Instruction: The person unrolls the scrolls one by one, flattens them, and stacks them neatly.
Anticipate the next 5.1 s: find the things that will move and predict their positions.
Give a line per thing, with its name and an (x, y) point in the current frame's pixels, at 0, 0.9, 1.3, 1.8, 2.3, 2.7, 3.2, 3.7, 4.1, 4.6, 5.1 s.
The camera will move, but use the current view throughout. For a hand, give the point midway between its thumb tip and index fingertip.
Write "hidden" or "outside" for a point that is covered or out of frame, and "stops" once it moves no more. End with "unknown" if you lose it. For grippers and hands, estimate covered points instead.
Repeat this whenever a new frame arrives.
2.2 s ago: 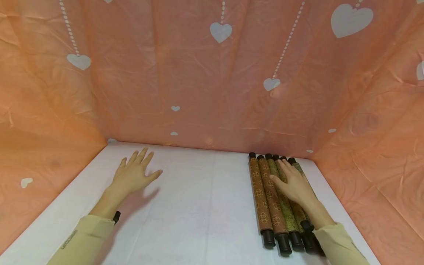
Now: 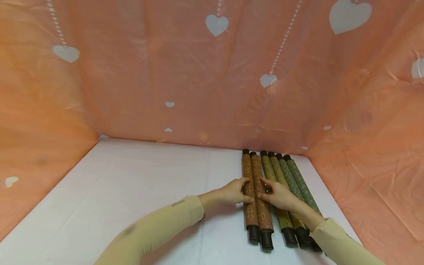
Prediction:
brown patterned scroll: (255, 194) (221, 201) (200, 204) (194, 204) (194, 204) (195, 204) (195, 204) stops
left hand: (250, 190) (217, 194) (198, 198) (191, 200) (188, 201) (185, 201) (183, 202) (185, 201) (182, 201) (176, 200) (174, 201)
right hand: (256, 187) (224, 193) (203, 196) (196, 197) (199, 199) (200, 197) (204, 199) (205, 198) (210, 201) (218, 202) (219, 202)

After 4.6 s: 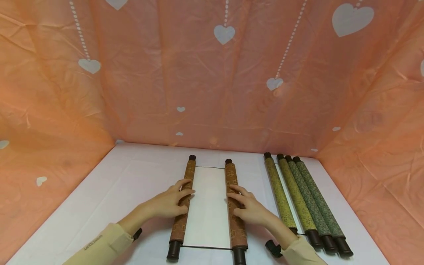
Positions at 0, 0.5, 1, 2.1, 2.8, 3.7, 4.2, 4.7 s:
left hand: (187, 200) (185, 201) (178, 199) (169, 200) (165, 201) (154, 201) (152, 201) (146, 201)
right hand: (228, 202) (229, 202) (238, 198) (251, 200) (256, 200) (266, 203) (265, 206) (268, 204)

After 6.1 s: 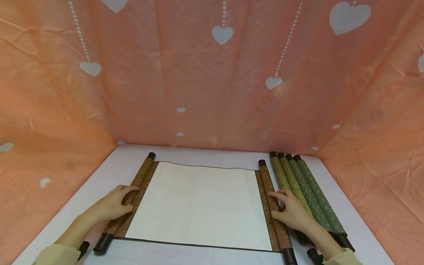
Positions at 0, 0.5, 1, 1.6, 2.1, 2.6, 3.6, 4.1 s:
brown patterned scroll: (203, 201) (203, 202) (201, 200) (204, 189) (202, 182) stops
left hand: (132, 199) (135, 198) (135, 196) (140, 184) (141, 177) (144, 178) (151, 180) (191, 174)
right hand: (267, 203) (264, 206) (268, 200) (269, 187) (262, 182) (262, 184) (262, 191) (282, 180)

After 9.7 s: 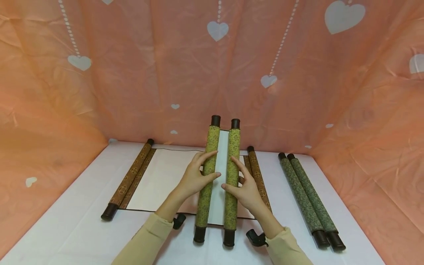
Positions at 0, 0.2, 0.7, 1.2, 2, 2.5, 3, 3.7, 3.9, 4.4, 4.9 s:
yellow-green patterned scroll: (220, 178) (220, 178) (219, 176) (220, 175) (219, 175) (219, 174) (218, 173) (216, 173) stops
left hand: (216, 162) (214, 161) (205, 157) (206, 156) (194, 152) (195, 152) (187, 150) (182, 150) (177, 149) (168, 147) (171, 147)
right hand: (225, 170) (226, 169) (233, 167) (233, 166) (244, 164) (242, 163) (249, 162) (250, 163) (252, 161) (260, 159) (258, 158)

